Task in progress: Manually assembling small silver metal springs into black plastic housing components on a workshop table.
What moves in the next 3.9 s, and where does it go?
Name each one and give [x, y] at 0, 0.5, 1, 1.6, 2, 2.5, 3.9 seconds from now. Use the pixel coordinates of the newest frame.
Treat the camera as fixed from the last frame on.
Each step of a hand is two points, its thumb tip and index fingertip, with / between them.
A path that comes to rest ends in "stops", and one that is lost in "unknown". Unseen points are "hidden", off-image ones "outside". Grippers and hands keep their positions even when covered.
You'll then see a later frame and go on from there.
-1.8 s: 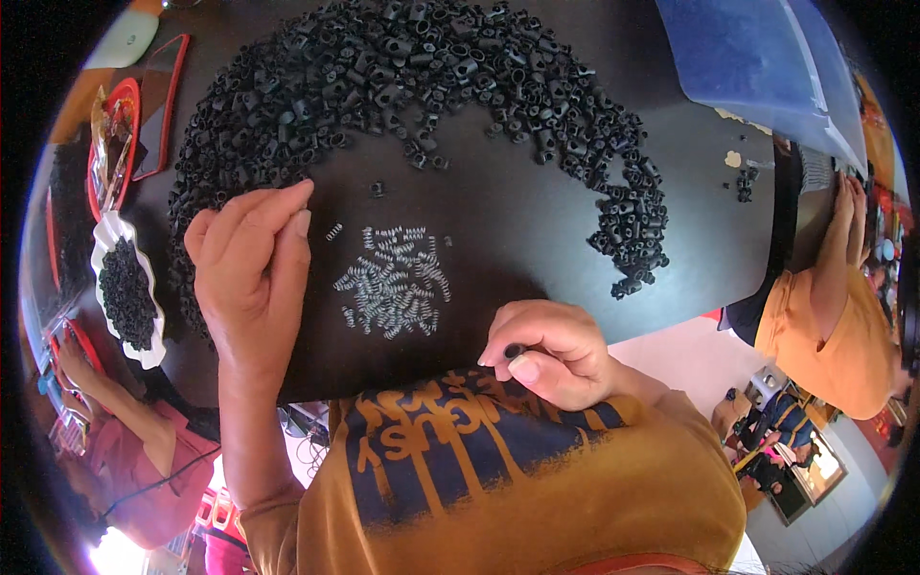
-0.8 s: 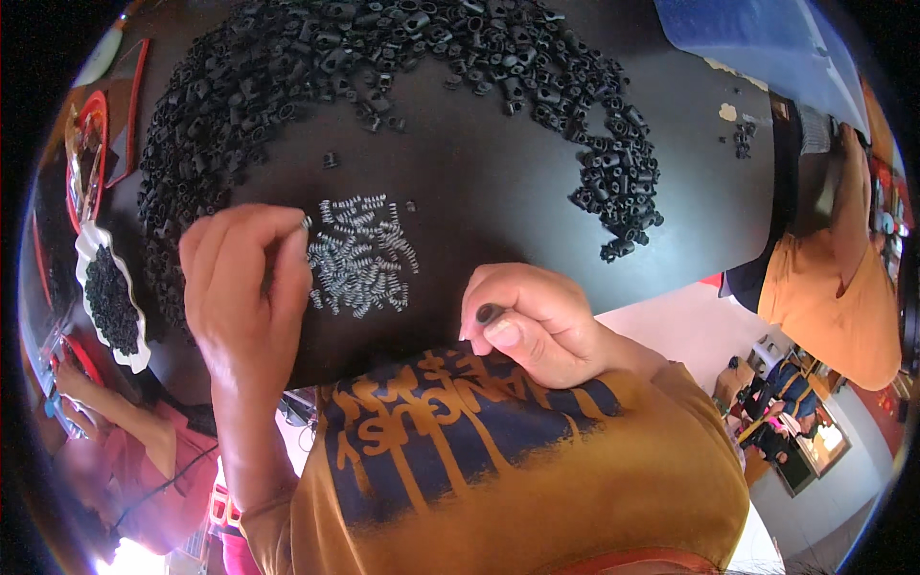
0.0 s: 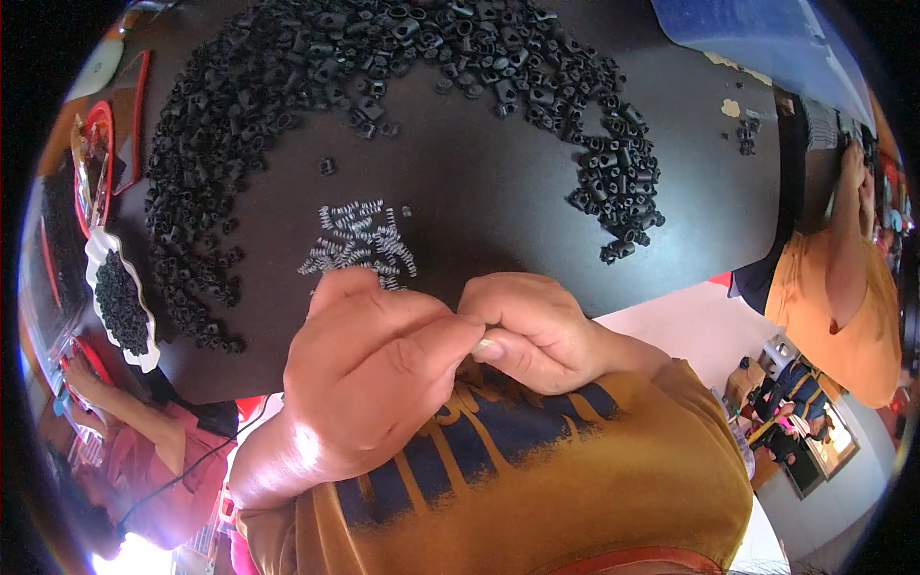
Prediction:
black plastic housing: [478, 318] [479, 314] [479, 318] [470, 318] [461, 320] [460, 330] [479, 326]
small black plastic insert: [326, 167] hidden hidden hidden [461, 319] [456, 331] [478, 324]
left hand: [438, 351]/[465, 326] [318, 191]/[326, 155] [395, 277]/[413, 248] [445, 320]/[460, 289] [429, 336]/[453, 293] [422, 353]/[454, 307] [432, 335]/[471, 286]

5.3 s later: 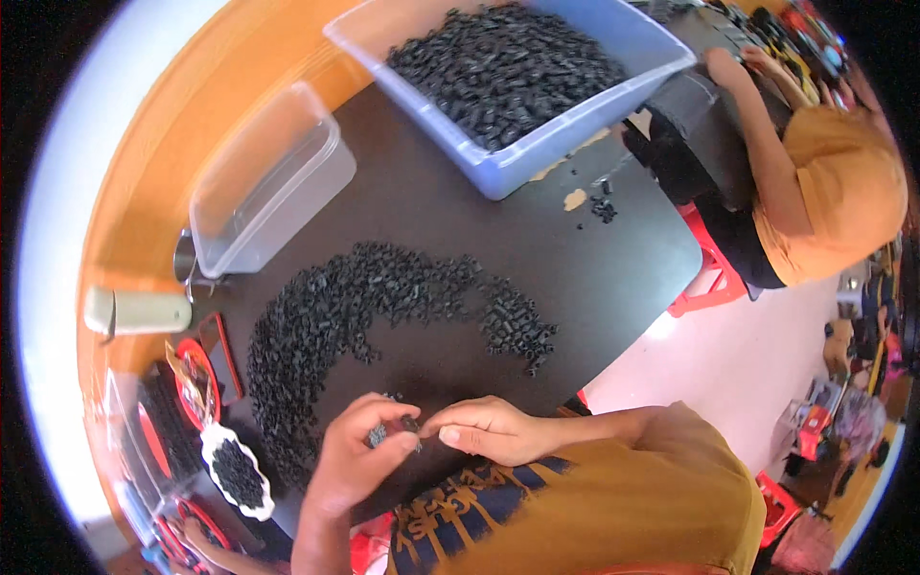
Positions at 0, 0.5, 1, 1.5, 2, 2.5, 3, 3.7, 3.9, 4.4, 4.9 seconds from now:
black plastic housing: hidden hidden hidden hidden hidden [449, 453] [456, 451] [466, 448] [467, 446] [467, 445] [461, 439]
pile of silver springs: [381, 433] [381, 433] [381, 433] [381, 433] [381, 433] [381, 433] [381, 433] [381, 433] [401, 420] [389, 421] [401, 426]
left hand: [414, 442]/[413, 413] [366, 159]/[366, 138] [304, 392]/[297, 375] [322, 317]/[324, 299] [391, 425]/[391, 396] [437, 471]/[432, 453] [449, 468]/[437, 462] [421, 446]/[390, 407] [428, 445]/[386, 395] [428, 451]/[393, 410] [382, 408]/[384, 387]
right hand: [446, 433]/[432, 440] [450, 441]/[433, 443] [451, 443]/[438, 446] [455, 442]/[441, 442] [455, 442]/[442, 441] [450, 468]/[449, 451] [452, 479]/[447, 462] [465, 456]/[461, 455] [468, 452]/[464, 456] [466, 454]/[463, 455] [461, 453]/[455, 450]

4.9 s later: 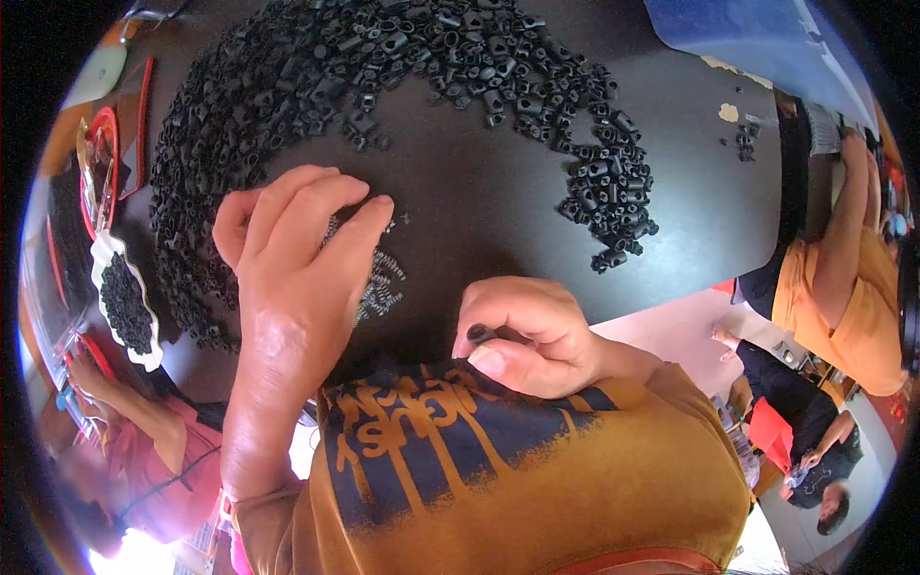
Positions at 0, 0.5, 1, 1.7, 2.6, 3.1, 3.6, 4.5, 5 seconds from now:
black plastic housing: [480, 333] [473, 335] [475, 331] [475, 320] [450, 337] [448, 346] [446, 354] [434, 369] [447, 385]
small silver spring: hidden hidden hidden hidden [436, 333] [439, 343] [441, 353] [444, 372] [445, 382]
left hand: [354, 239]/[374, 203] [367, 233]/[379, 206] [366, 233]/[376, 210] [361, 248]/[379, 214] [419, 346]/[433, 324] [419, 361]/[450, 326] [439, 219]/[464, 184] [513, 221]/[534, 204] [542, 221]/[563, 198]
right hand: [475, 358]/[463, 349] [464, 367]/[451, 344] [466, 362]/[453, 342] [471, 346]/[451, 335] [457, 372]/[456, 350] [455, 370]/[457, 348] [454, 387]/[467, 360] [444, 400]/[454, 371] [462, 418]/[478, 387]

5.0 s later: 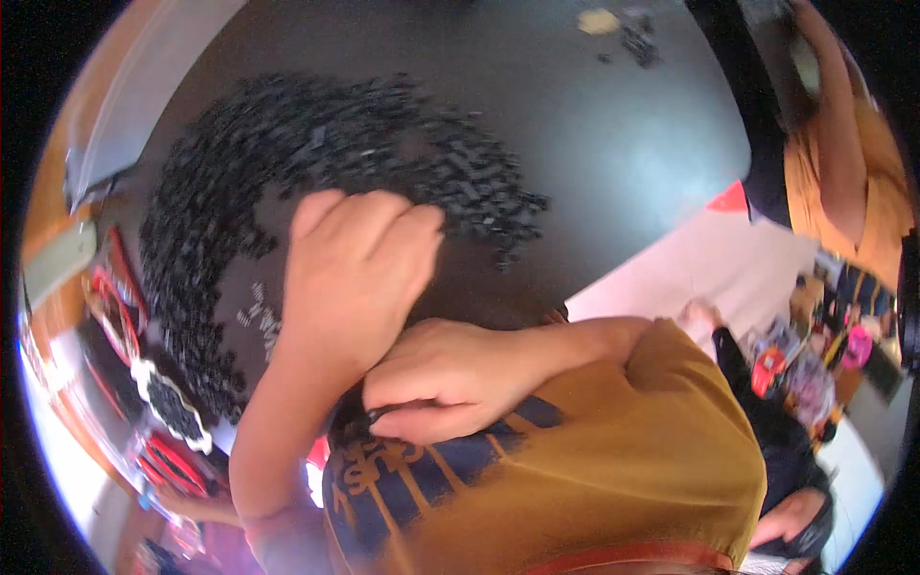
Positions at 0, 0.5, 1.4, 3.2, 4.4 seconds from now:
black plastic housing: [375, 417] [378, 368] [372, 382] stops
small silver spring: [372, 415] [376, 369] hidden hidden hidden
small black plastic insert: hidden [317, 365] [352, 386] hidden [362, 390]
left hand: [424, 246]/[426, 219] [308, 371]/[311, 350] [343, 389]/[337, 374] [352, 420]/[342, 399] [347, 402]/[345, 384]
right hand: [391, 443]/[409, 413] [376, 387]/[375, 380] [377, 408]/[375, 386] [386, 410]/[391, 390] [377, 413]/[379, 396]

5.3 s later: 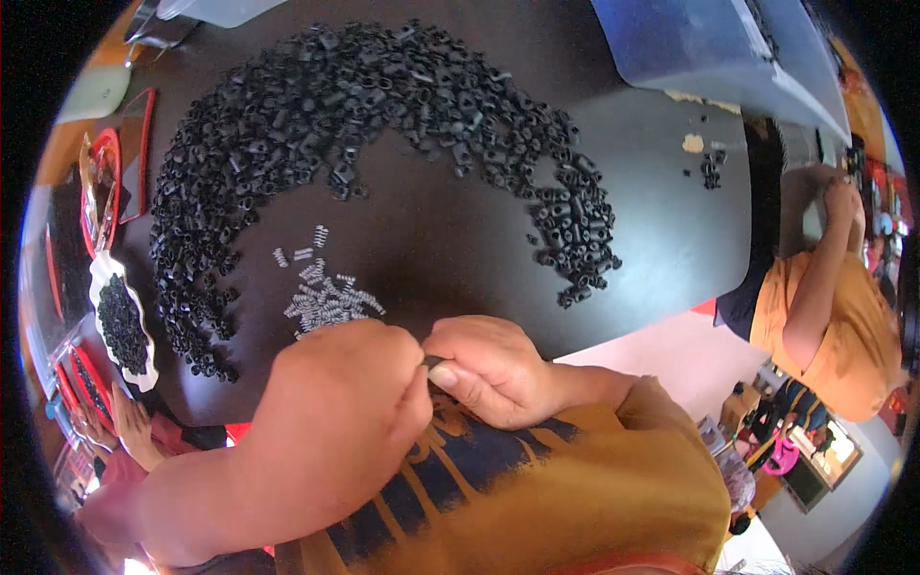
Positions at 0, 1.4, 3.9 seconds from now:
black plastic housing: [433, 364] [472, 330] hidden
left hand: [406, 383]/[393, 392] [258, 376]/[219, 358] [234, 366]/[183, 351]
right hand: [433, 380]/[430, 370] [479, 344]/[462, 338] unknown

